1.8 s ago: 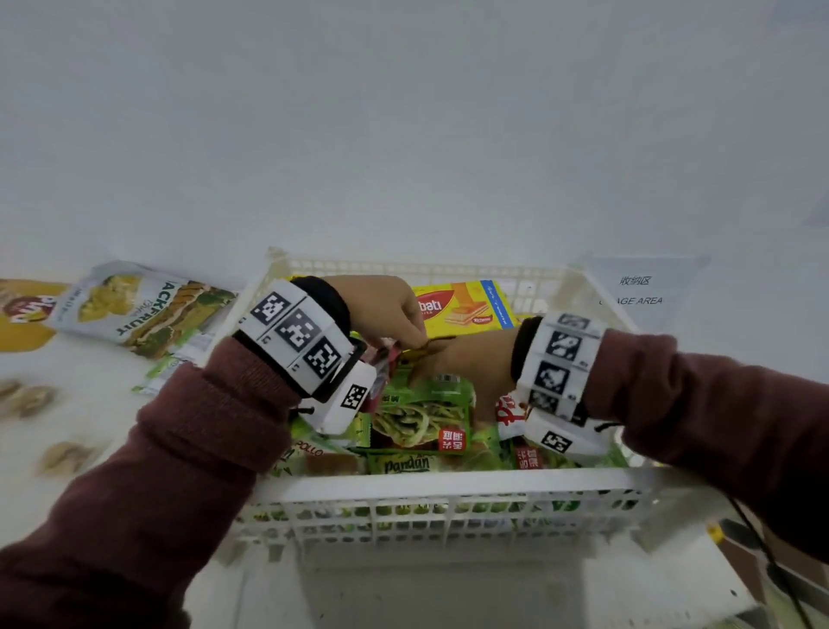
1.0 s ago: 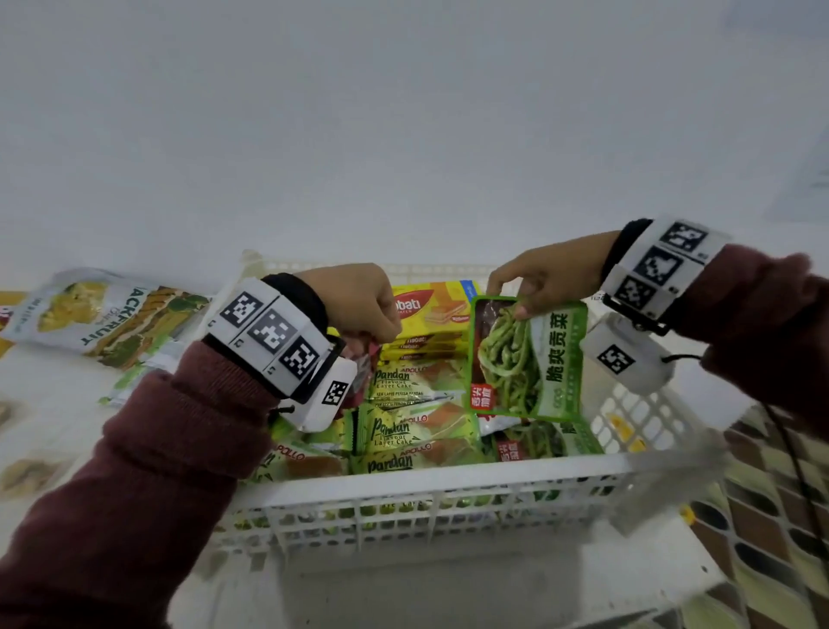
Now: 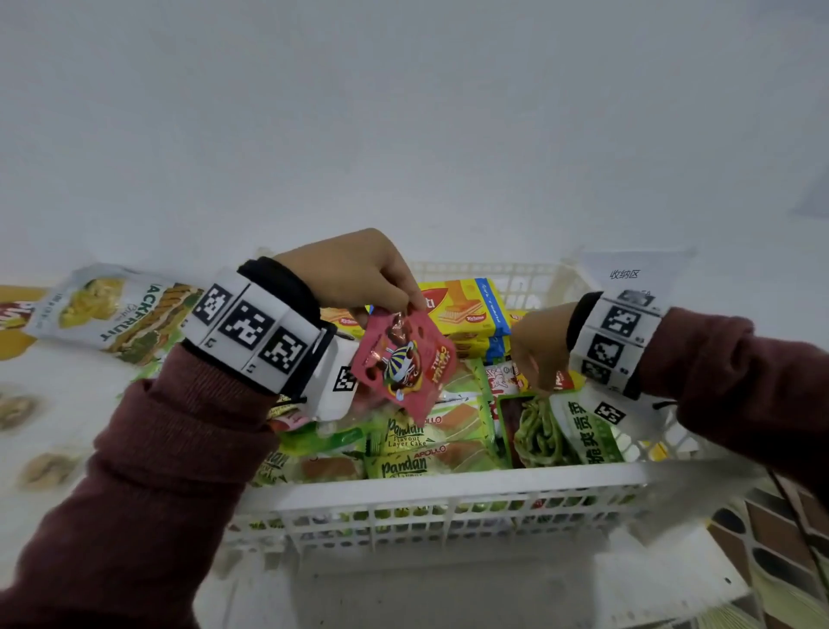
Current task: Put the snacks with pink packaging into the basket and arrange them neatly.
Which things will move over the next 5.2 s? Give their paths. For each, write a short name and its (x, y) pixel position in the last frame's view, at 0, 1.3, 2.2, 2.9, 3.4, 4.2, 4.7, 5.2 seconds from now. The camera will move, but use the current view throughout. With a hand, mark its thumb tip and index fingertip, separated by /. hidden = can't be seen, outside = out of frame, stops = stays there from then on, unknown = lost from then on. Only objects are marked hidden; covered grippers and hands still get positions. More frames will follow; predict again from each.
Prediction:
pink square snack packet: (403, 362) (577, 357) (558, 362) stops
clear and green corn candy pouch: hidden hidden (368, 411) (360, 404) (368, 403) (331, 345) (392, 292) (547, 296)
pink cone-shaped snack packet: hidden hidden (300, 427) (316, 411) (300, 382) (275, 336) (321, 326) (455, 327)
green Pandan cake packet: hidden hidden hidden (382, 345) (456, 342) (419, 423) (444, 424) (444, 424)
left hand: (399, 298)/(426, 306) (590, 367)/(547, 345) (430, 287)/(407, 269) (347, 383)/(330, 381) (349, 417)/(346, 388) (315, 320)/(326, 307) (368, 262)/(372, 245) (486, 265)/(479, 247)
right hand: (535, 389)/(536, 377) (617, 345)/(631, 333) (534, 303)/(508, 277) (402, 336)/(394, 327) (491, 342)/(480, 328) (446, 443)/(428, 425) (438, 267)/(433, 236) (575, 235)/(547, 231)

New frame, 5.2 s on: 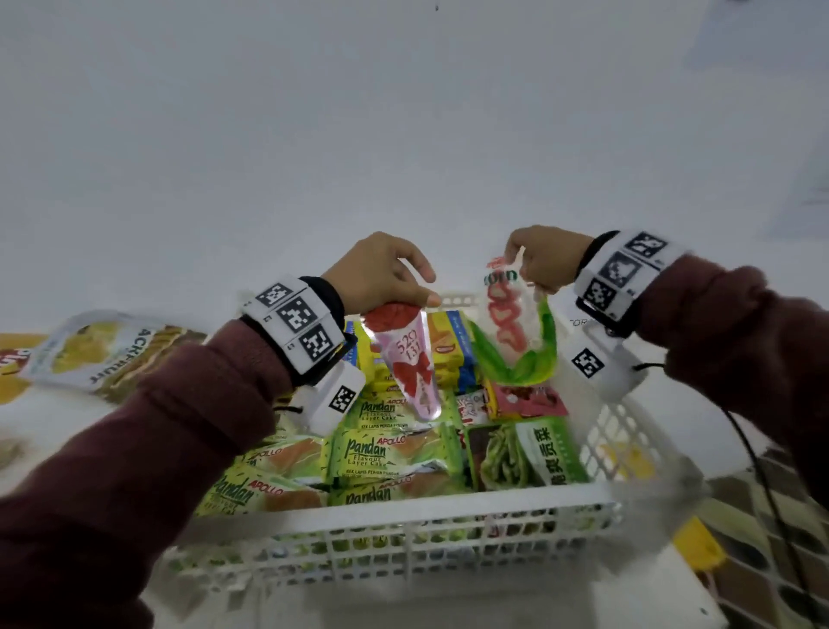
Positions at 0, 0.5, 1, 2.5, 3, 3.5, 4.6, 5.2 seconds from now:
clear and green corn candy pouch: (510, 324) (505, 383) (522, 380) (504, 380) (510, 377) hidden (465, 361) (465, 361)
pink cone-shaped snack packet: (405, 357) (449, 402) (476, 433) (470, 436) (465, 435) (459, 422) stops
left hand: (440, 298)/(432, 281) (460, 357)/(464, 352) (490, 394)/(502, 383) (476, 441)/(449, 406) (477, 406)/(447, 391) (343, 282)/(327, 275) (208, 418)/(199, 353) (199, 414)/(194, 354)
right hand: (530, 267)/(506, 263) (508, 370)/(503, 361) (502, 362)/(496, 315) (516, 379)/(505, 354) (515, 364)/(494, 336) (417, 407)/(368, 378) (262, 496)/(234, 495) (234, 474)/(221, 428)

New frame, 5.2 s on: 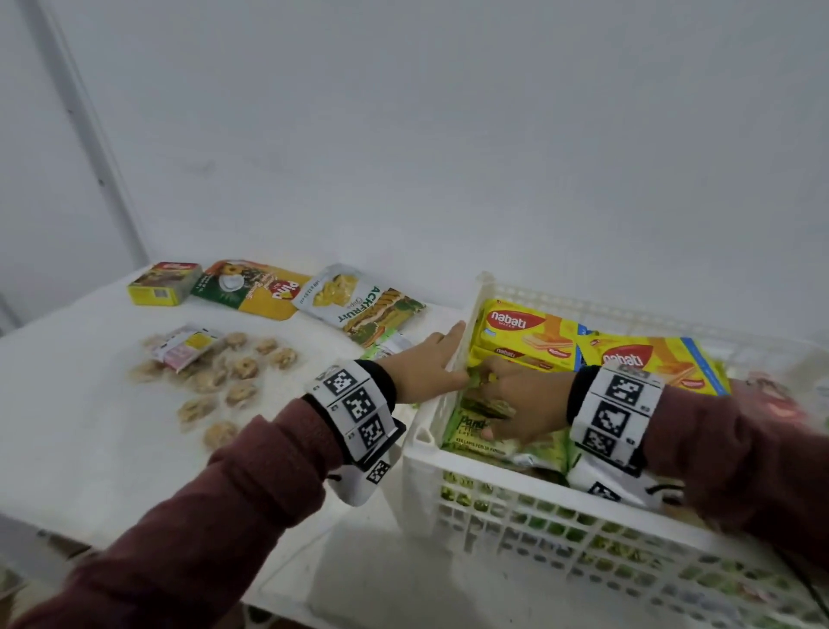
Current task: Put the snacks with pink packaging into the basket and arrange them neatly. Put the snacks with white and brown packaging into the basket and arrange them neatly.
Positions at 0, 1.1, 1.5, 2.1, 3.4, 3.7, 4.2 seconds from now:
white and red popo snack packet: (185, 346) hidden hidden (131, 270) (161, 171) (313, 215) (513, 240)
Kellogg's Coco Pops box: (164, 283) (164, 283) (164, 283) (155, 272) (227, 204) (378, 249) (528, 274)
green Pandan cake packet with silver back: hidden (379, 374) (380, 367) (336, 340) (287, 274) (519, 360) (608, 388)
green Pandan cake packet with silver back: (386, 348) (386, 348) (393, 349) (344, 327) (282, 250) (507, 314) (612, 368)
left hand: (466, 376)/(459, 322) (210, 337)/(195, 317) (204, 351)/(195, 339) (167, 265)/(163, 271) (194, 170)/(189, 171) (347, 205)/(343, 213) (544, 230)/(520, 231)
right hand: (479, 436)/(460, 391) (344, 306)/(360, 290) (389, 385)/(416, 334) (350, 353)/(357, 336) (295, 270)/(274, 251) (518, 348)/(506, 306) (626, 393)/(618, 344)

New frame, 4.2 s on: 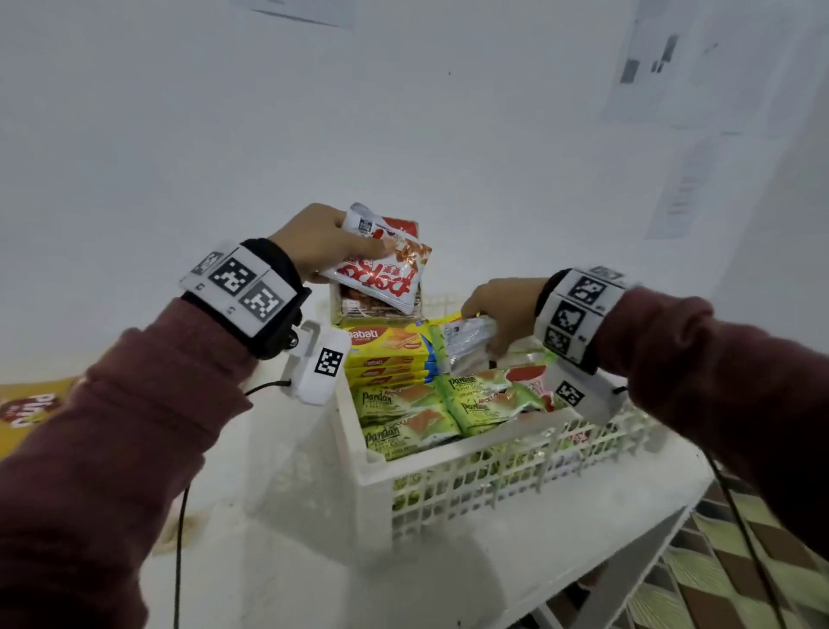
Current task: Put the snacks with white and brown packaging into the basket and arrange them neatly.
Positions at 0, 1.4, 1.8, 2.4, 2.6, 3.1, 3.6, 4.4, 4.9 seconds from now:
white and red popo snack packet: (382, 259) (417, 275) (440, 278) (549, 268) (561, 284) (516, 282) (514, 287) (548, 281) (561, 300)
Kellogg's Coco Pops box: (377, 288) (395, 301) (418, 302) (534, 285) (555, 297) (549, 311) (547, 316) (613, 377) (615, 374)
green Pandan cake packet with silver back: (469, 353) (408, 415) stops
green Pandan cake packet with silver back: (466, 337) (445, 358) (489, 403) stops
left hand: (396, 247)/(374, 252) (405, 270)/(390, 275) (424, 275)/(412, 280) (531, 263)/(513, 275) (536, 285)/(529, 293) (488, 281)/(487, 284) (491, 287)/(483, 285) (507, 275)/(509, 268) (533, 301)/(516, 288)
right hand: (485, 350)/(462, 319) (462, 354)/(464, 358) (511, 397)/(484, 397) (531, 250)/(519, 260) (544, 270)/(535, 269) (541, 283)/(542, 285) (553, 336)/(517, 293) (600, 354)/(552, 337) (625, 333)/(604, 308)

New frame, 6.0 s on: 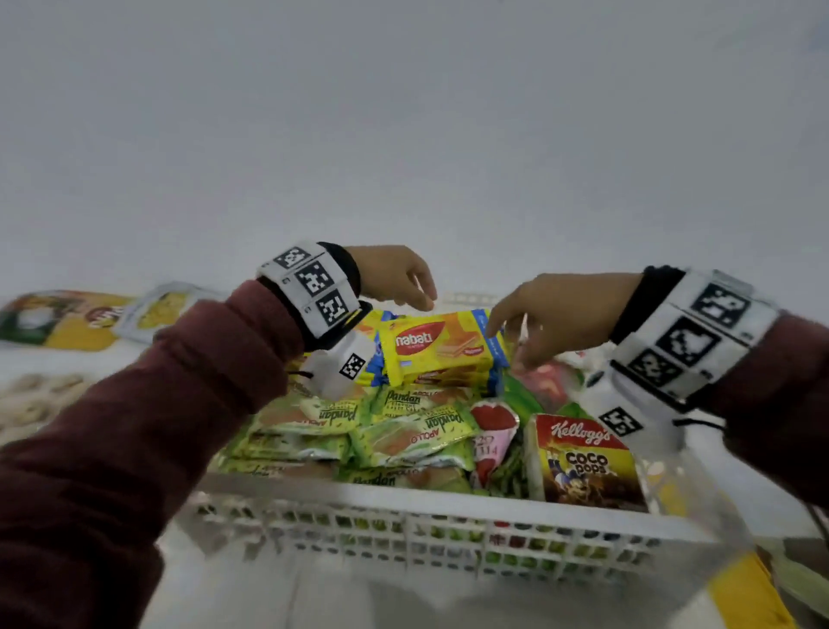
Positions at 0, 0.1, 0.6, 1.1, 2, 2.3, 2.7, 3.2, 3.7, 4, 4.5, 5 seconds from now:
green Pandan cake packet with silver back: (308, 415) (308, 415) (319, 423) (319, 408) (319, 382) (330, 398) (340, 408) hidden hidden hidden hidden (336, 397)
green Pandan cake packet with silver back: (414, 432) (414, 432) (402, 443) (386, 360) (419, 378) (421, 417) (408, 405) (402, 399) stops
yellow Nabati wafer pack: (440, 344) (440, 344) (440, 344) (440, 344) (440, 344) (440, 344) (440, 344) (440, 344) (440, 344) (440, 344) (440, 344) (422, 342)
left hand: (433, 302)/(433, 296) (380, 336)/(384, 331) (331, 428)/(343, 399) (325, 404)/(353, 372) (324, 359)/(358, 347) (324, 367)/(363, 364) (340, 401)/(339, 386) (334, 448)/(321, 424) (335, 457)/(327, 432) (332, 453)/(334, 433) (341, 422)/(323, 405) (350, 354)/(352, 340)
right hand: (506, 367)/(479, 331) (454, 383)/(425, 354) (392, 448)/(359, 425) (386, 335)/(355, 318) (450, 366)/(429, 348) (429, 411)/(419, 388) (411, 387)/(413, 400) (396, 467)/(386, 448) (405, 466)/(360, 459) (412, 467)/(390, 469) (402, 421)/(390, 391) (428, 383)/(392, 338)

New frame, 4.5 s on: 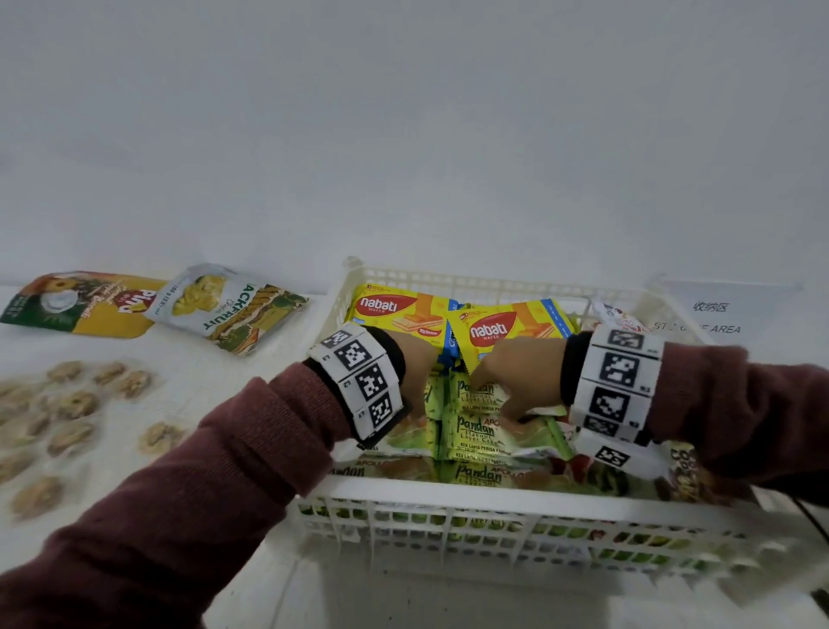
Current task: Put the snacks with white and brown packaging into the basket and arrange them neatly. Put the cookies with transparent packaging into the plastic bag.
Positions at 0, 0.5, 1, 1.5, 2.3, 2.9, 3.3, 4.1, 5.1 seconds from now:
bunch of cookies in clear wrappers: (58, 418) (58, 418) (58, 418) (58, 418) (58, 418) (58, 418) (20, 421) (41, 410) (138, 396)
left hand: (427, 417)/(409, 399) (429, 346)/(425, 331) (409, 335)/(421, 308) (420, 330)/(423, 292) (203, 243)/(211, 205) outside outside outside/(50, 348) (100, 395)/(140, 322)
right hand: (494, 416)/(470, 384) (513, 376)/(466, 329) (493, 363)/(468, 311) (513, 340)/(493, 297) (191, 289)/(181, 223) (25, 427)/(69, 338) (27, 465)/(40, 377) outside/(171, 370) (149, 394)/(213, 337)

